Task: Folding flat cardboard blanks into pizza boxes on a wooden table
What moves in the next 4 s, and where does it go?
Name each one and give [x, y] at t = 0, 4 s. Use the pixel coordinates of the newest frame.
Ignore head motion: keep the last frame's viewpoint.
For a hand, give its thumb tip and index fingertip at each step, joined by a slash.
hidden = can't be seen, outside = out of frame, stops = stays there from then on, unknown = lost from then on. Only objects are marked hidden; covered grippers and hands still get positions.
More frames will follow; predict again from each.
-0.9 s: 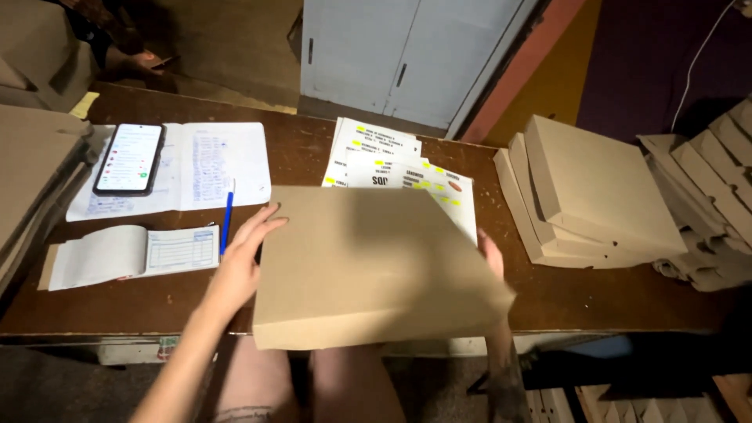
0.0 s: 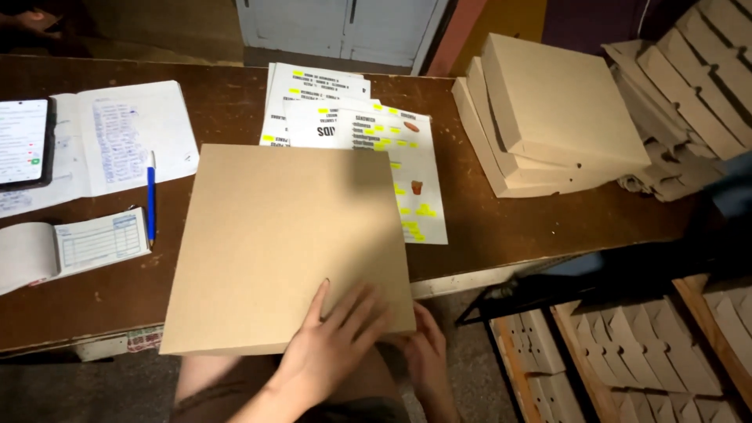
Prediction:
left hand: [364, 335]/[388, 310] outside
right hand: [409, 328]/[406, 303] [156, 323]/[144, 302]

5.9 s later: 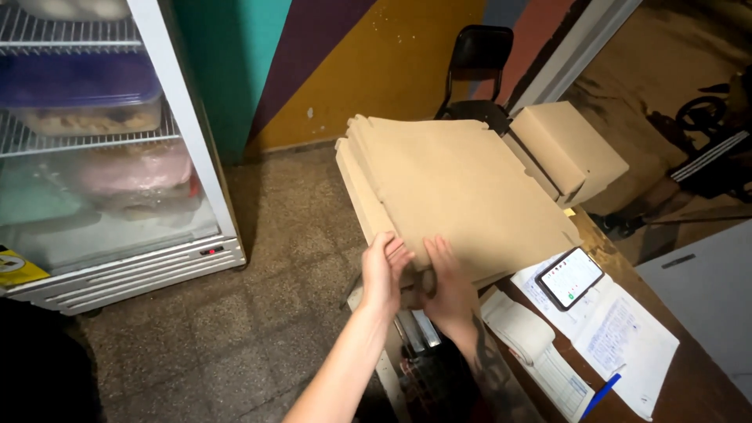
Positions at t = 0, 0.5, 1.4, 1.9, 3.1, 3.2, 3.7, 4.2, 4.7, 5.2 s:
bunch of flat cardboard blanks: [456, 194] [464, 190] [464, 191] [465, 192] [468, 192] [467, 183] [503, 129] [496, 200] [546, 277] [546, 277]
flat cardboard blank: hidden [397, 227] [397, 227] [397, 227] [406, 227] [413, 221] [458, 182] [498, 236] [596, 370] outside
left hand: [394, 231]/[395, 232] [400, 263]/[374, 241] [407, 249]/[385, 230] [406, 256]/[378, 237] [398, 230]/[366, 218] [412, 231]/[377, 218] [446, 195]/[418, 162] unknown
right hand: [415, 290]/[424, 241] [439, 249]/[449, 226] [442, 249]/[452, 225] [441, 249]/[450, 224] [449, 239]/[456, 217] [461, 220]/[469, 202] [556, 165]/[579, 145] [468, 240]/[458, 219] outside/[612, 401] outside

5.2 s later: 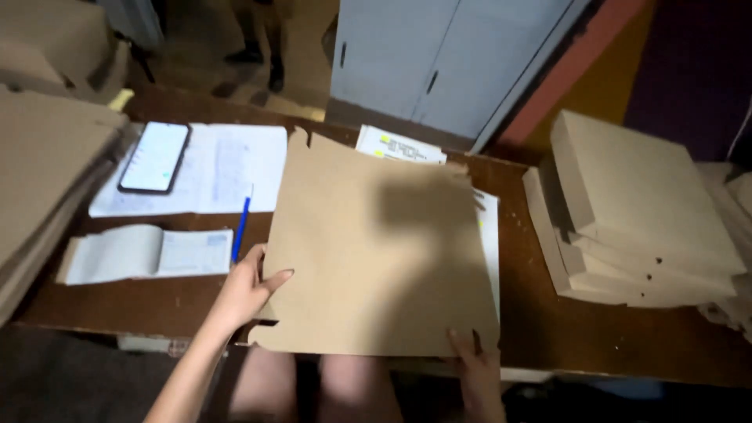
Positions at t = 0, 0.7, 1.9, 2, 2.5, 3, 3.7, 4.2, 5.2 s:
flat cardboard blank: [378, 253] [376, 259] [374, 257] [374, 258] [371, 261] [373, 257] [372, 260] [393, 281] [360, 265]
left hand: [287, 274]/[276, 250] [313, 362]/[315, 325] [297, 309]/[278, 291] [288, 316]/[269, 296] [294, 325]/[294, 312] [283, 318]/[284, 313] [286, 337]/[292, 329] [315, 307]/[337, 269] [321, 409]/[329, 361]
right hand: [454, 333]/[464, 317] [419, 365]/[423, 345] [421, 316]/[421, 313] [423, 321]/[426, 316] [421, 320]/[428, 323] [460, 357]/[478, 315] [475, 340]/[475, 338] outside/[353, 418] [400, 378]/[384, 331]

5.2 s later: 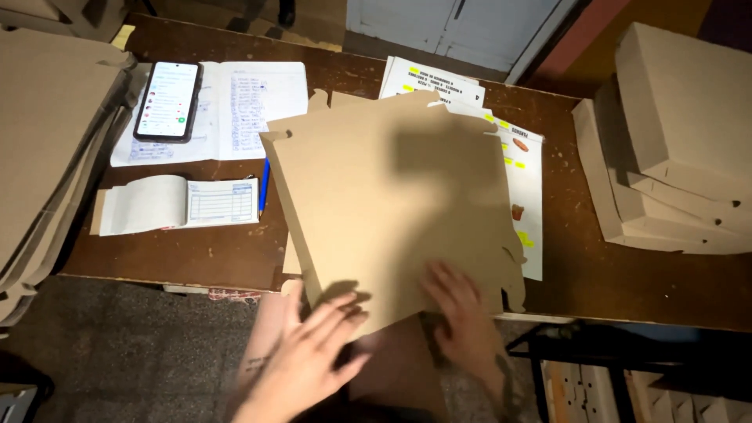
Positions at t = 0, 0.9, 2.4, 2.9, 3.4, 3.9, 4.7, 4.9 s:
flat cardboard blank: [394, 211] [402, 209] [395, 236] [414, 232] [397, 212] stops
left hand: [360, 355]/[365, 310] [318, 283]/[309, 272] [360, 346]/[374, 339] [335, 342]/[359, 293] [307, 318]/[305, 295] [327, 275]/[301, 256] [420, 285]/[415, 291] [421, 286]/[413, 293]
right hand: [437, 325]/[420, 280] [452, 299]/[459, 294] [535, 333]/[540, 318] [492, 309]/[474, 288] [448, 307]/[445, 299] [447, 279]/[455, 275] [514, 317]/[509, 288] [516, 304]/[510, 286]

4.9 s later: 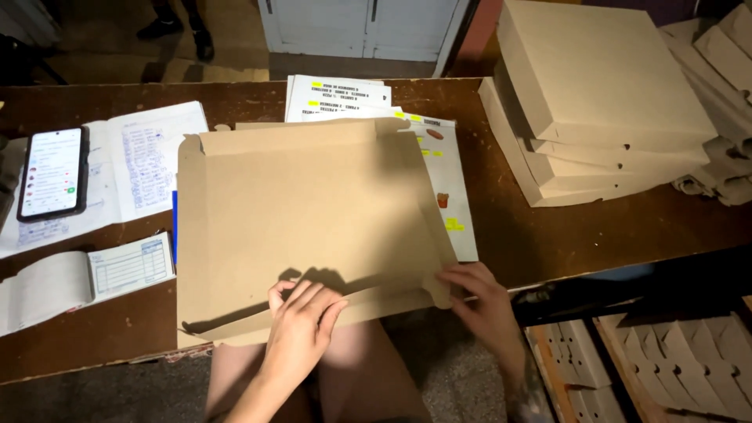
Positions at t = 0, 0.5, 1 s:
left hand: [344, 300]/[340, 309] [315, 330]/[338, 322] [226, 321]/[239, 309]
right hand: [448, 291]/[437, 275] [436, 282]/[447, 254] [429, 304]/[417, 284]

